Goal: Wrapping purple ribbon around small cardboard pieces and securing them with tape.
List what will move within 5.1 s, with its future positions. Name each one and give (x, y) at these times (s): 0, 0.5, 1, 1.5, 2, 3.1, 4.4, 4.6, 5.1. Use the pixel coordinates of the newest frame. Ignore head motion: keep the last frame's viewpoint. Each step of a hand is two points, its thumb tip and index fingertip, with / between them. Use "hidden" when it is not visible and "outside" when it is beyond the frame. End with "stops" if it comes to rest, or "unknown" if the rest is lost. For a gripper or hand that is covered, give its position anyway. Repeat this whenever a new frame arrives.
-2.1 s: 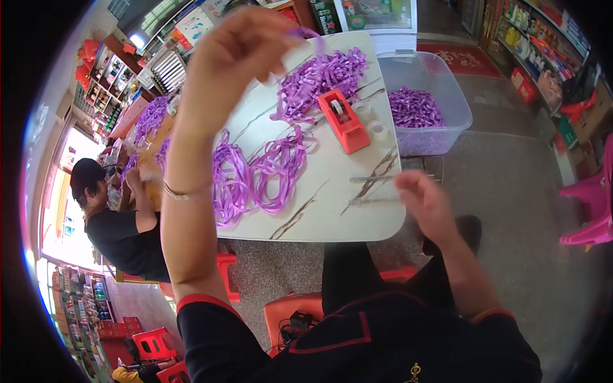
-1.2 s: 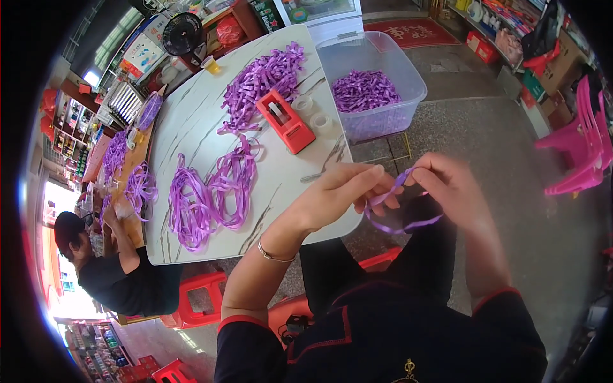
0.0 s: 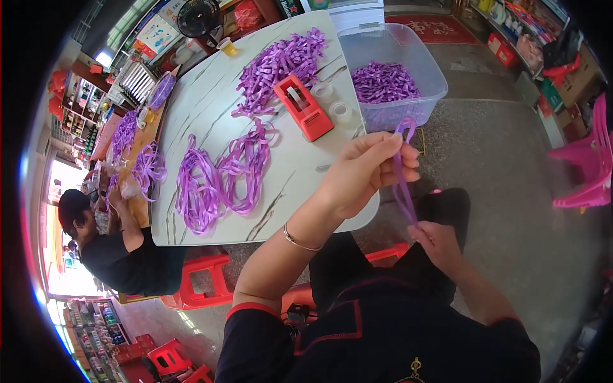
purple ribbon loop: (402, 187) (409, 175) (423, 192) (395, 220) (394, 221) (394, 165) (404, 226) (404, 227) (408, 229)
left hand: (392, 137)/(409, 154) (347, 168)/(353, 193) (351, 209)/(344, 231) (387, 220)/(372, 238) (385, 229)/(367, 235) (386, 151)/(384, 149) stops
right hand: (415, 232)/(414, 230) (473, 198)/(473, 191) (487, 186)/(490, 164) (409, 213)/(403, 211) (404, 221)/(401, 235) (399, 169)/(392, 171) (411, 302)/(408, 299) (413, 302)/(409, 298) (419, 311)/(415, 301)

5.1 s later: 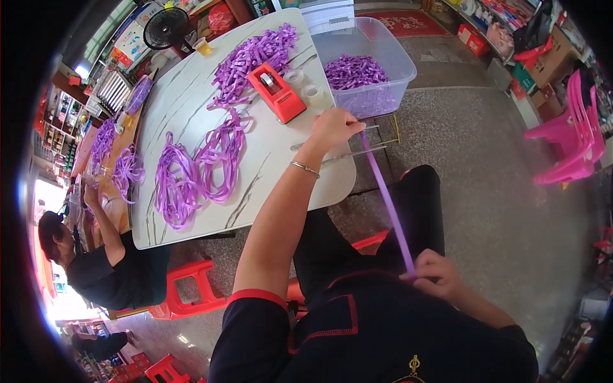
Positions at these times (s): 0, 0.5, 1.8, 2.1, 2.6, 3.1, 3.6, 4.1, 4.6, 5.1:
purple ribbon loop: (388, 201) (363, 90) (374, 159) (362, 128) (367, 150) (366, 148) (365, 143) stops
left hand: (361, 128)/(354, 129) (360, 135)/(355, 137) (358, 132)/(354, 132) (350, 120)/(346, 125) (359, 129)/(354, 131) (361, 132)/(355, 134) (362, 137)/(364, 142) (361, 168)/(370, 158) (363, 174)/(370, 154) (365, 175)/(373, 153)
right hand: (412, 283)/(406, 273) (361, 30)/(343, 40) (393, 181)/(382, 182) (360, 95)/(351, 102) (368, 139)/(363, 144) (371, 158)/(369, 159) (371, 160)/(368, 164) (370, 160)/(368, 164) (337, 94)/(334, 99) (274, 87)/(279, 92)

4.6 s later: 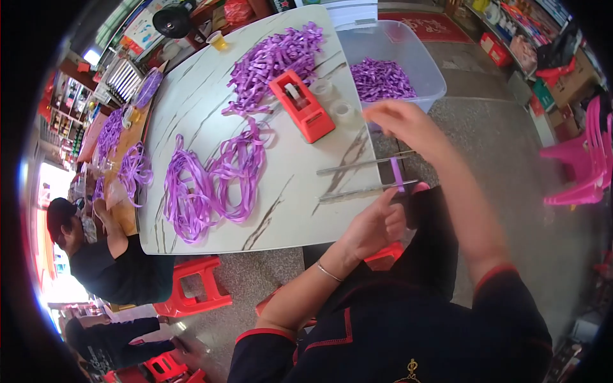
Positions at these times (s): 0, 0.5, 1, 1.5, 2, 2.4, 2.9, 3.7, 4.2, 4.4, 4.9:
right hand: (373, 118)/(368, 122) (300, 100)/(304, 105) (324, 133)/(328, 133) (379, 149)/(387, 154) (400, 172)/(406, 168) (402, 167)/(423, 161) (387, 175)/(375, 172) (396, 168)/(398, 174) (411, 162)/(401, 173) (406, 168)/(399, 174) (386, 173)/(379, 178)

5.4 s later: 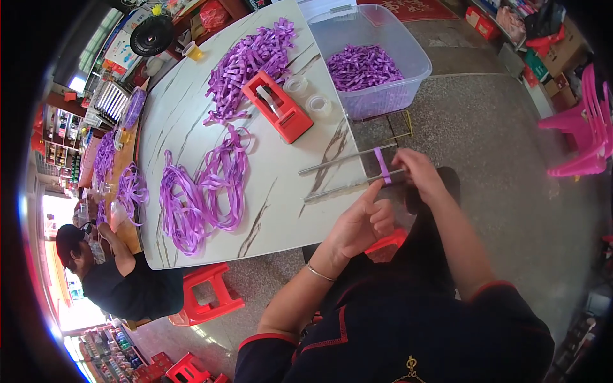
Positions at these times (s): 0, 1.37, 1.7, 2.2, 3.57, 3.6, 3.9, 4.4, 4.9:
purple ribbon loop: (382, 166) (382, 166) (384, 167) (431, 159) hidden hidden hidden hidden hidden
purple ribbon loop: hidden hidden hidden hidden (229, 145) (229, 145) (215, 137) (148, 100) (142, 83)
bunch of purple ribbon loops: (223, 180) (223, 180) (223, 180) (223, 180) (223, 180) (223, 180) (223, 180) (205, 173) (192, 181)
left hand: (379, 206)/(389, 181) (380, 205)/(391, 178) (380, 198)/(393, 181) (374, 189)/(391, 174) (227, 146)/(228, 139) (226, 147)/(227, 140) (212, 126)/(209, 125) (101, 78)/(110, 71) (101, 74)/(111, 72)
right hand: (396, 154)/(393, 164) (386, 154)/(374, 159) (382, 152)/(372, 160) (426, 148)/(411, 149) (344, 210)/(337, 204) (344, 210)/(337, 205) (344, 208)/(338, 204) (344, 208)/(338, 203) (293, 188)/(278, 143)

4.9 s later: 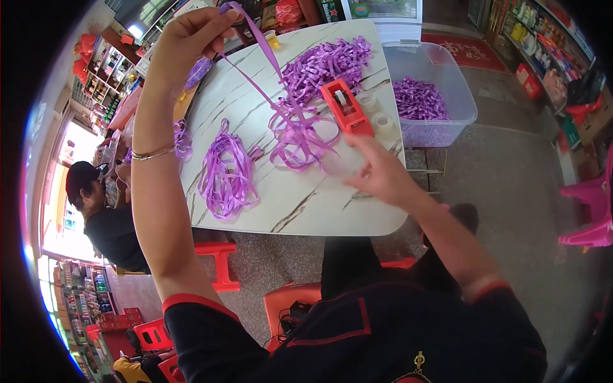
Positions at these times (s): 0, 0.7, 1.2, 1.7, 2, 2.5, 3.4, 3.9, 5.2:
purple ribbon loop: (261, 46) (169, 73) (127, 89) (406, 173) (451, 193) (449, 202) (472, 187) (450, 187) (466, 228)
bunch of purple ribbon loops: (301, 137) (298, 135) (310, 165) stops
left hand: (227, 18)/(234, 23) (83, 60)/(97, 46) unknown
right hand: (350, 181)/(349, 141) (313, 148)/(321, 152) (330, 152)/(337, 141) (419, 187)/(398, 158) (464, 199)/(456, 192) (463, 206)/(459, 209) (447, 217)/(440, 215) (465, 237)/(464, 232) (445, 239)/(492, 186)

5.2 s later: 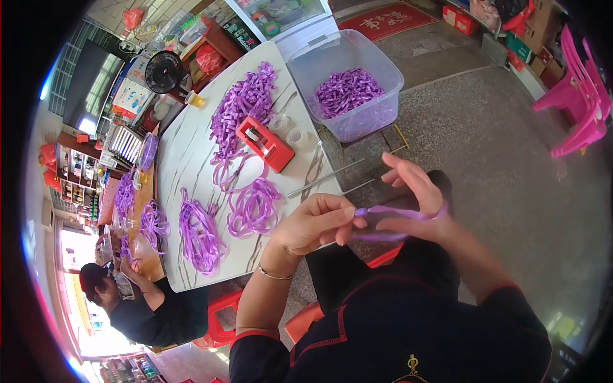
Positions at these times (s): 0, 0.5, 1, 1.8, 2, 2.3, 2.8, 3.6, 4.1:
purple ribbon loop: (393, 212) (365, 221) (380, 212) (374, 207) (381, 209) (370, 225) (364, 218) (389, 179) (362, 168)
left hand: (350, 208)/(358, 224) (351, 214)/(360, 229) (363, 217)/(365, 216) (361, 213)/(366, 217) (360, 219)/(365, 229) (358, 215)/(361, 230) (359, 215)/(360, 226) (335, 163)/(337, 162) (349, 161)/(347, 158)
right hand: (382, 228)/(398, 157) (378, 215)/(371, 209) (382, 217)/(384, 216) (382, 206)/(389, 215) (394, 217)/(406, 235) (387, 198)/(386, 198) (373, 215)/(379, 222) (386, 169)/(384, 175) (367, 174)/(365, 180)

